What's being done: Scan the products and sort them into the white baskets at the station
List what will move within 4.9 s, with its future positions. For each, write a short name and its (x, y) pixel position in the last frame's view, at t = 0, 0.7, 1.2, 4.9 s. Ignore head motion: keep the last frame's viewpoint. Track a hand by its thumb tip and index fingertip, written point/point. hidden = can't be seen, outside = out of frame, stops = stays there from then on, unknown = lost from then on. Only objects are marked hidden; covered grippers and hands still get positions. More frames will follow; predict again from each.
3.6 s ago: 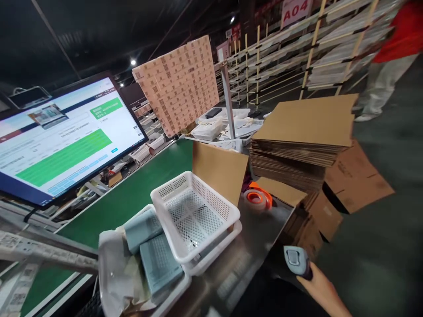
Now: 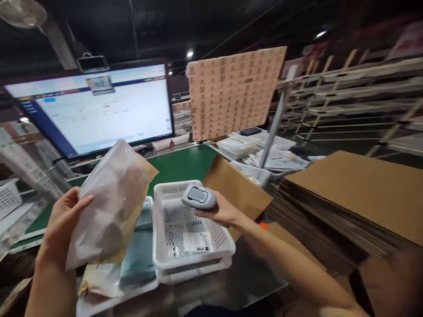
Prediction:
gray handheld barcode scanner: (199, 197) (261, 208) (235, 217) (206, 224)
white and yellow plastic pouch: (111, 204) (189, 222) (189, 222) hidden
light blue wrapped box: (139, 257) (139, 257) (139, 257) (119, 241)
left hand: (99, 196)/(87, 198) (143, 204)/(137, 201) (95, 253)/(98, 254) (104, 248)/(88, 233)
right hand: (194, 215)/(194, 198) (249, 223)/(249, 214) (227, 235)/(225, 223) (202, 238)/(202, 229)

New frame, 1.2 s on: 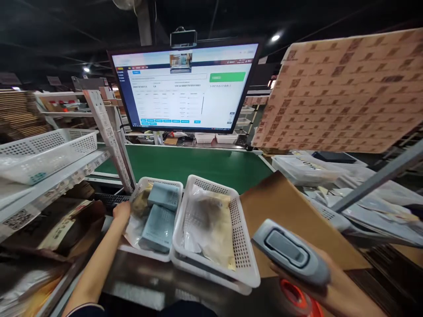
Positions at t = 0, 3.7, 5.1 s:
gray handheld barcode scanner: (290, 253) (248, 241) (242, 253)
light blue wrapped box: (158, 229) (152, 210) (217, 190)
left hand: (128, 207)/(129, 209) (141, 209)/(131, 191) (157, 207)/(164, 190)
right hand: (271, 266)/(270, 252) (238, 252)/(241, 243) (253, 267)/(246, 258)

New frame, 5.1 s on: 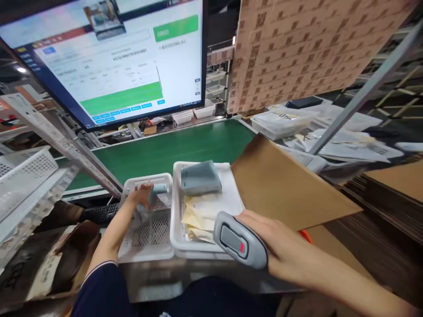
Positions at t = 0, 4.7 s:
gray handheld barcode scanner: (239, 240) (295, 256)
light blue wrapped box: (157, 195) (231, 238)
left hand: (150, 209)/(153, 188) (211, 162)/(215, 166)
right hand: (253, 252)/(244, 246) (302, 281)/(283, 240)

